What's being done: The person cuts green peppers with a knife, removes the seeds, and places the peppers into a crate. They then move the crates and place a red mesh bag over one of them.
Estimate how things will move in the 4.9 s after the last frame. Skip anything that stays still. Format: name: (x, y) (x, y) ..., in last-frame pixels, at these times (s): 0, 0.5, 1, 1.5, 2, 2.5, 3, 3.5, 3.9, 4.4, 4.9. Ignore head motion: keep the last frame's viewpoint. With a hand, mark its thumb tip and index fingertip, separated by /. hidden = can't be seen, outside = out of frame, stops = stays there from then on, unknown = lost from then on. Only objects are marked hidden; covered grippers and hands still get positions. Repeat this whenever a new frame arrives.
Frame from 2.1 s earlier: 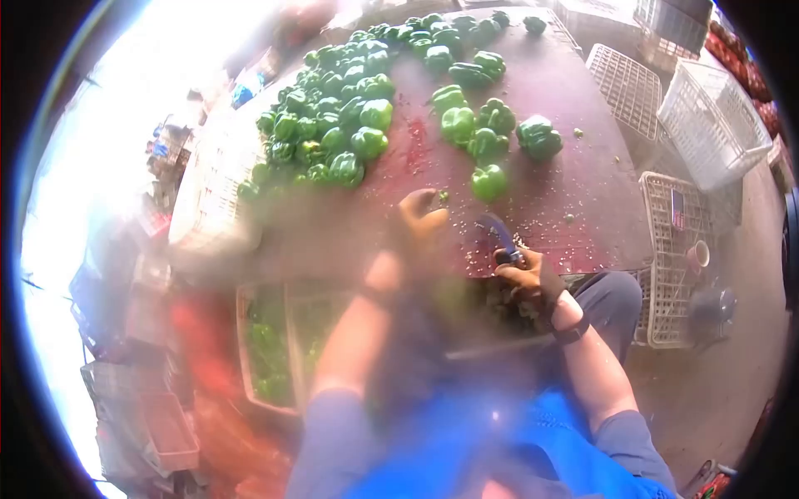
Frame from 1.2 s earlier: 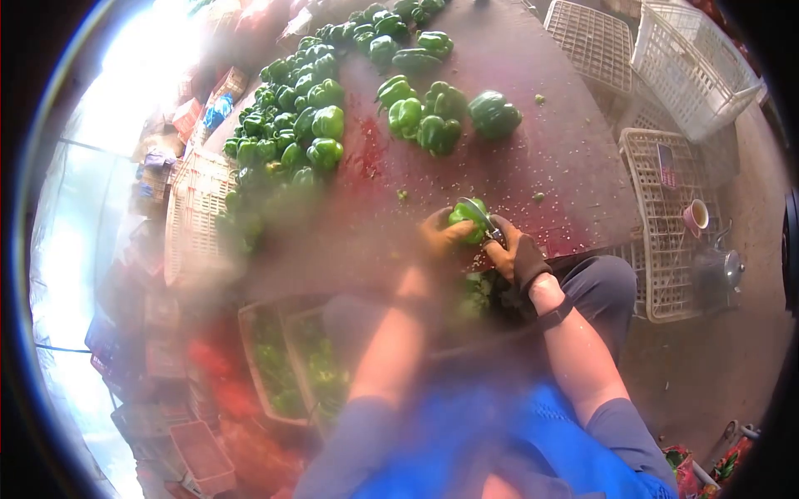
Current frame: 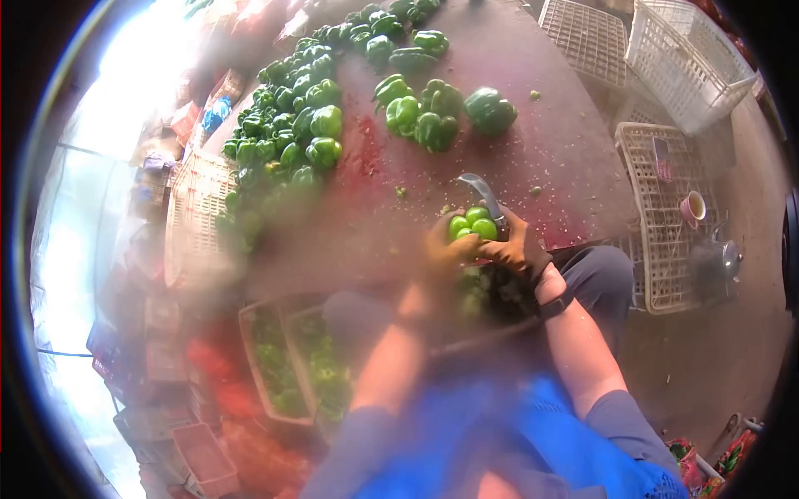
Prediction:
curved knife: (492, 203) (505, 207) (511, 192) (480, 221) (484, 210) (466, 211) (445, 263) (454, 267) (473, 228) (518, 198) (482, 212)
small light green pepper: (473, 227) (473, 230) (479, 230) (465, 264) (452, 266) (435, 270) (254, 360) hidden hidden hidden hidden
lobed green pepper: (434, 131) (434, 131) (434, 131) (434, 131) (434, 131) (434, 131) (434, 131) (434, 131) (434, 131) (440, 128) (454, 212)
left hand: (469, 235)/(471, 220) (471, 250)/(463, 229) (488, 248)/(455, 221) (462, 250)/(470, 236) (442, 255)/(467, 238) (423, 254)/(424, 245) (243, 361)/(246, 347) (277, 346)/(280, 342) (357, 196)/(349, 181) (453, 139)/(423, 110) (479, 225)/(441, 200)
right hand: (477, 246)/(480, 210) (490, 244)/(482, 227) (487, 230)/(491, 217) (476, 262)/(469, 242) (474, 256)/(469, 236) (460, 257)/(453, 244) (456, 288)/(453, 278) (469, 289)/(462, 279) (472, 257)/(470, 248) (508, 227)/(507, 216) (487, 239)/(491, 229)

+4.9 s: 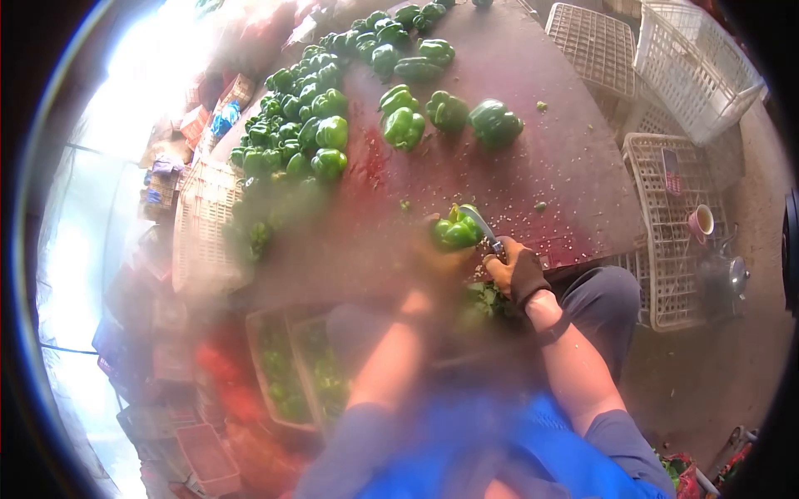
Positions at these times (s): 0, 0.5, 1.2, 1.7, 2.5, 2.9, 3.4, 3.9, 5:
curved knife: (486, 230) (482, 245) (503, 217) (519, 214) (509, 210) (497, 217) (486, 236) (483, 237) (473, 245)
lobed green pepper: (457, 230) (436, 223) (468, 242) (473, 241) (462, 245) (468, 253) (452, 254) stops
left hand: (481, 244)/(443, 217) (442, 227)/(430, 217) (464, 252)/(468, 246) (466, 259)/(463, 240) (450, 279)/(445, 245) (474, 277)/(470, 258) (456, 275)/(463, 261) (456, 269)/(459, 256) (456, 270)/(452, 259)
right hand: (490, 257)/(494, 246) (493, 272)/(493, 263) (478, 256)/(483, 244) (494, 241)/(492, 238) (495, 271)/(493, 254) (481, 253)/(474, 245) (467, 272)/(465, 244) (465, 277)/(463, 265) (482, 275)/(478, 257)

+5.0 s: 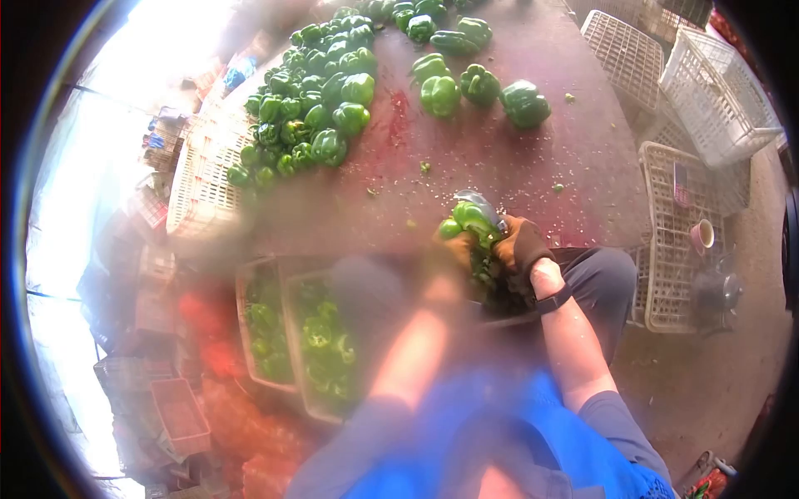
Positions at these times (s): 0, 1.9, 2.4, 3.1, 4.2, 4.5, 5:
curved knife: (491, 213) (465, 249) (509, 201) (583, 178) (524, 210) (532, 190) (518, 182)
large dark green pepper: (524, 104) (524, 104) (524, 104) (523, 110) (488, 167) (504, 205) (499, 204)
left hand: (468, 236)/(466, 225) (272, 338)/(269, 337) (383, 141)/(378, 128) (533, 121)/(506, 90) (498, 169)/(481, 157) (502, 202)/(499, 189) (503, 214)/(490, 187)
right hand: (496, 243)/(493, 226) (477, 281)/(472, 265) (507, 231)/(506, 222) (574, 199)/(567, 191) (526, 230)/(529, 223) (518, 222)/(529, 191) (498, 222)/(510, 188)

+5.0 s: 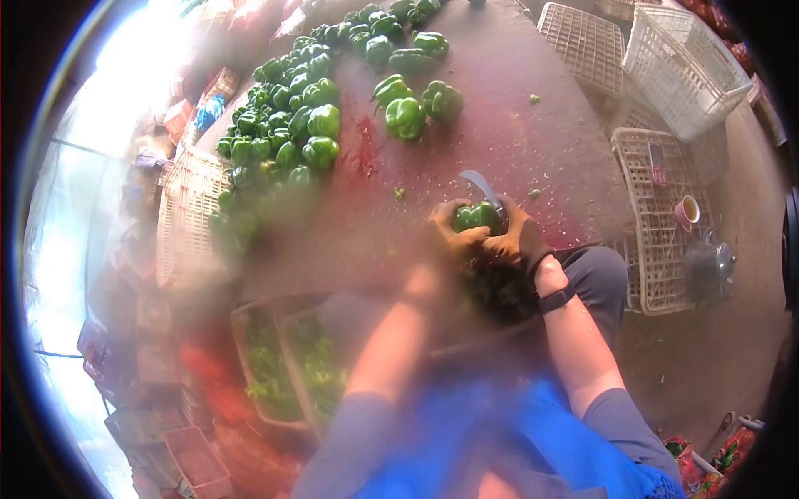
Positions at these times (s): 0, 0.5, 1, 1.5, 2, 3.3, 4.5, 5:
curved knife: (492, 197) (476, 202) (486, 200) (500, 202) (500, 197) (524, 193) (479, 201) (475, 197)
large dark green pepper: (477, 221) (473, 222) (471, 227) (476, 233) (477, 227) (490, 231) (464, 226) (462, 225)
left hand: (482, 231)/(465, 205) (475, 230)/(469, 210) (470, 228)/(464, 210) (463, 219)/(461, 209) (475, 227)/(469, 217) (479, 231)/(467, 212) (467, 254)/(452, 220) (469, 250)/(447, 226)
right hand: (477, 241)/(486, 203) (469, 241)/(473, 199) (479, 236)/(483, 205) (487, 238)/(493, 212) (481, 230)/(501, 215) (501, 224)/(515, 223) (472, 239)/(494, 201) (472, 238)/(487, 201)

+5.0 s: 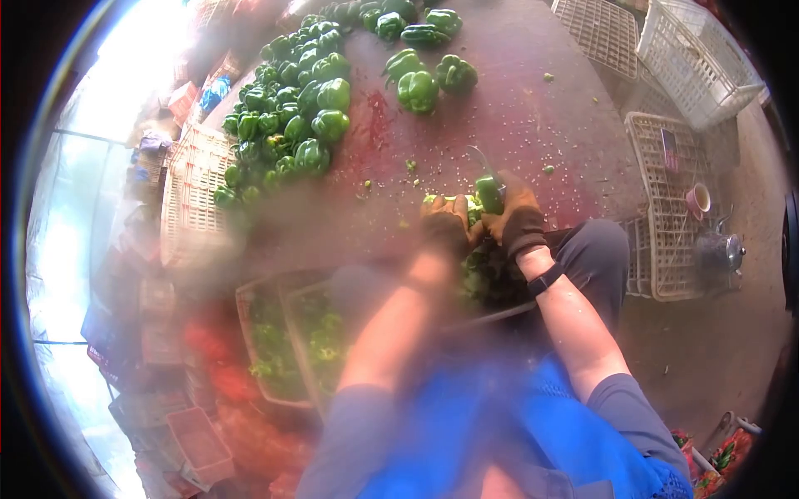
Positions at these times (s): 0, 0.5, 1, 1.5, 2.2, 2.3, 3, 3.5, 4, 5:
curved knife: (489, 170) (489, 169) (495, 168) (497, 175) (496, 181) (497, 193) (508, 174) (495, 171) (498, 171) (491, 178)
large dark green pepper: (476, 198) (477, 201) (476, 205) (482, 203) (467, 205) (459, 201) (237, 308) (238, 325) stops
bright green pepper: (417, 92) (417, 92) (417, 92) (417, 92) (417, 92) (417, 92) (417, 92) (417, 92) (417, 92) (465, 182)
left hand: (482, 223)/(460, 198) (468, 221)/(464, 199) (463, 240)/(455, 215) (469, 228)/(472, 214) (474, 214)/(432, 187) (480, 214)/(435, 187) (228, 316)/(227, 303) (270, 291)/(271, 295) (379, 122)/(359, 109) (485, 199)/(447, 163)
right hand: (485, 211)/(501, 174) (483, 215)/(501, 175) (483, 216)/(496, 183) (481, 214)/(491, 190) (481, 224)/(489, 193) (483, 229)/(484, 197) (501, 208)/(495, 193) (488, 207)/(486, 197) (485, 201)/(483, 188) (494, 201)/(502, 179)

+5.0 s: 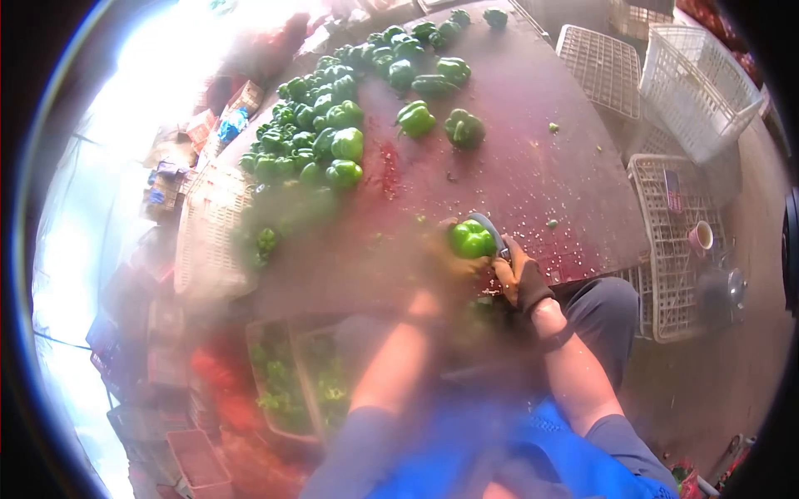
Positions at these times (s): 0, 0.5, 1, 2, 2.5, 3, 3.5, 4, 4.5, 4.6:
curved knife: (496, 236) (494, 259) (514, 240) (509, 230) (498, 237) (502, 233) (509, 247) (416, 253) (473, 214) (475, 210)
bright green pepper: (471, 240) (452, 237) (485, 263) (479, 256) (478, 258) (482, 258) (482, 257) (345, 292) (264, 341) (264, 341)
left hand: (489, 257)/(454, 222) (456, 234)/(444, 229) (481, 272)/(477, 252) (479, 286)/(472, 253) (476, 279)/(473, 256) (474, 297)/(477, 274) (468, 267)/(454, 255) (312, 307)/(324, 284) (258, 353)/(272, 351) (269, 349)/(279, 348)
right hand: (498, 260)/(506, 236) (498, 281)/(504, 264) (494, 277)/(494, 257) (484, 265)/(495, 249) (476, 270)/(488, 243) (487, 272)/(487, 241) (489, 271)/(489, 245) (408, 296)/(401, 260) (466, 252)/(464, 236) (467, 245)/(465, 231)

